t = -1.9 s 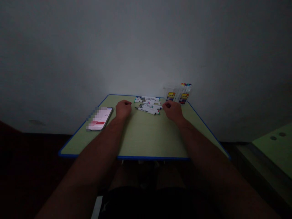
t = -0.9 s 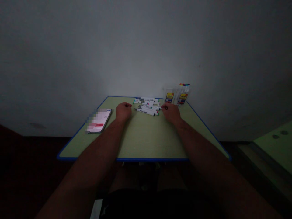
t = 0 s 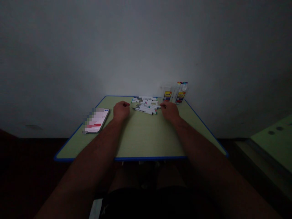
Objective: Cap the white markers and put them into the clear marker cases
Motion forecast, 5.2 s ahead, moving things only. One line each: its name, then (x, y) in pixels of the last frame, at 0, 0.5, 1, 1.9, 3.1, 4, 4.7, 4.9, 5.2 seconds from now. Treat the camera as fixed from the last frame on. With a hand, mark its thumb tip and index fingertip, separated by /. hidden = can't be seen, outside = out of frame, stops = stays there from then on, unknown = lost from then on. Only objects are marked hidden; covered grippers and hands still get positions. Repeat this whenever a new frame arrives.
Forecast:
white marker with dark end: (142, 111) (142, 111) (142, 111) (143, 111) (145, 114) (163, 100) stops
left hand: (127, 107)/(129, 105) (127, 107)/(129, 106) (127, 107)/(129, 106) (128, 107)/(130, 105) (128, 107)/(130, 105) (132, 108)/(133, 105) (147, 115)/(149, 108) (146, 116)/(148, 110) (146, 116)/(148, 110)
right hand: (162, 106)/(159, 105) (163, 106)/(160, 105) (163, 106)/(160, 105) (150, 116)/(146, 111) (149, 117)/(148, 114) (163, 103)/(162, 103) stops

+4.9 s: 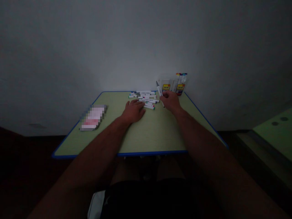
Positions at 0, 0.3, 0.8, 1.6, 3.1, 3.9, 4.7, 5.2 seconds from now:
white marker with dark end: (160, 94) (160, 94) (160, 95) (160, 95) (143, 111) (146, 108) stops
white marker with green end: (146, 105) (146, 105) (146, 105) (146, 105) (146, 105) (140, 105) (142, 101) (153, 95)
left hand: (144, 111)/(146, 104) (144, 111)/(146, 105) (144, 112)/(145, 106) (144, 112)/(144, 107) (119, 99)/(120, 99) (121, 98)/(122, 99) (122, 98)/(123, 99) (136, 104)/(137, 105)
right hand: (161, 97)/(160, 97) (161, 98)/(160, 97) (160, 98)/(160, 97) (160, 99)/(160, 98) (148, 112)/(147, 110) (147, 110)/(146, 107) (148, 105)/(149, 102) (158, 97)/(155, 97)

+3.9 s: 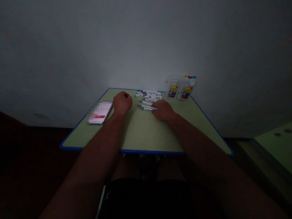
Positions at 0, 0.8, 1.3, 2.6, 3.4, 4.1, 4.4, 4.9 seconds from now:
white marker with green end: (149, 104) (152, 101) (163, 95) (171, 97) (172, 96) (162, 97) (162, 102) (164, 101)
left hand: (128, 96)/(129, 97) (129, 96)/(130, 97) (143, 103)/(144, 104) (155, 102)/(153, 102) (155, 96)/(154, 95) (146, 100)/(147, 99) (147, 102)/(148, 100) (146, 103)/(145, 100)
right hand: (152, 110)/(151, 107) (154, 105)/(155, 102) (165, 98)/(161, 98) (166, 97)/(165, 94) (165, 97)/(164, 94) (158, 101)/(157, 98) (159, 98)/(158, 97) (161, 96)/(160, 97)

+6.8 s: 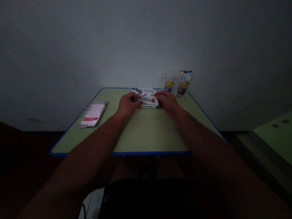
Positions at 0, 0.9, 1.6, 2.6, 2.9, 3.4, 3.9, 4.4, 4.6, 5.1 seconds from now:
white marker with green end: (156, 101) (157, 99) (157, 99) (155, 102) (155, 104) (154, 106) (154, 107) stops
left hand: (142, 102)/(141, 99) (140, 102)/(140, 99) (141, 101)/(141, 98) (138, 100)/(136, 96) (137, 100)/(135, 96) (139, 102)/(137, 97) (141, 103)/(140, 99) (142, 104)/(140, 99) (142, 104)/(141, 99) (144, 106)/(143, 102)
right hand: (154, 97)/(155, 96) (154, 93)/(156, 94) (155, 94)/(157, 94) (155, 102)/(154, 102) (154, 105)/(153, 104) (153, 107)/(152, 106) (153, 108)/(151, 107) (154, 108)/(152, 107) (154, 108)/(152, 107) (151, 107)/(148, 109)

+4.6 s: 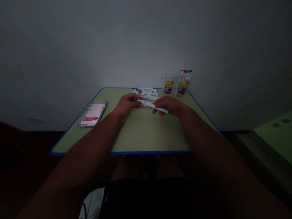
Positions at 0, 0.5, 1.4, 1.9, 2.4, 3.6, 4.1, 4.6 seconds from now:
white marker with green end: (155, 107) (153, 108) (154, 107) (154, 105) (145, 95) (149, 95) (148, 97) (146, 98)
white marker cap with green tip: (141, 101) (141, 103) (143, 101) (140, 99) (130, 95) (135, 94) (133, 98) (133, 99)
left hand: (142, 104)/(141, 99) (144, 105)/(143, 102) (148, 106)/(146, 100) (145, 102)/(143, 98) (134, 96)/(133, 93) (142, 94)/(139, 93) (141, 98)/(138, 97) (142, 101)/(140, 99)
right hand: (154, 107)/(152, 107) (151, 107)/(148, 108) (153, 110)/(152, 109) (152, 105)/(151, 106) (152, 100)/(152, 94) (156, 100)/(156, 98) (156, 98)/(156, 96) (155, 100)/(153, 96)

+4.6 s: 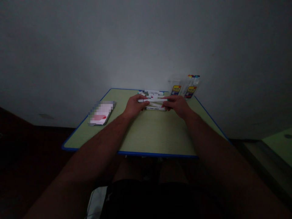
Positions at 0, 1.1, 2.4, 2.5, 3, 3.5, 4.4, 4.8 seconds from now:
white marker with green end: (154, 100) (154, 100) (153, 99) (154, 100) (149, 99) (147, 100) (154, 105) (158, 97)
white marker cap with green tip: (141, 100) (142, 100) (142, 96) (143, 97) (138, 92) (138, 88) (145, 109) (147, 100)
left hand: (150, 103)/(148, 101) (150, 101)/(147, 99) (148, 100)/(144, 95) (149, 101)/(146, 96) (150, 98)/(148, 96) (148, 96)/(148, 99) (152, 103)/(152, 105) (148, 102)/(146, 99)
right hand: (162, 103)/(160, 99) (161, 102)/(159, 98) (163, 105)/(163, 104) (164, 105)/(163, 104) (160, 106)/(160, 107) (158, 104)/(160, 108) (164, 96)/(165, 98) (170, 97)/(170, 94)

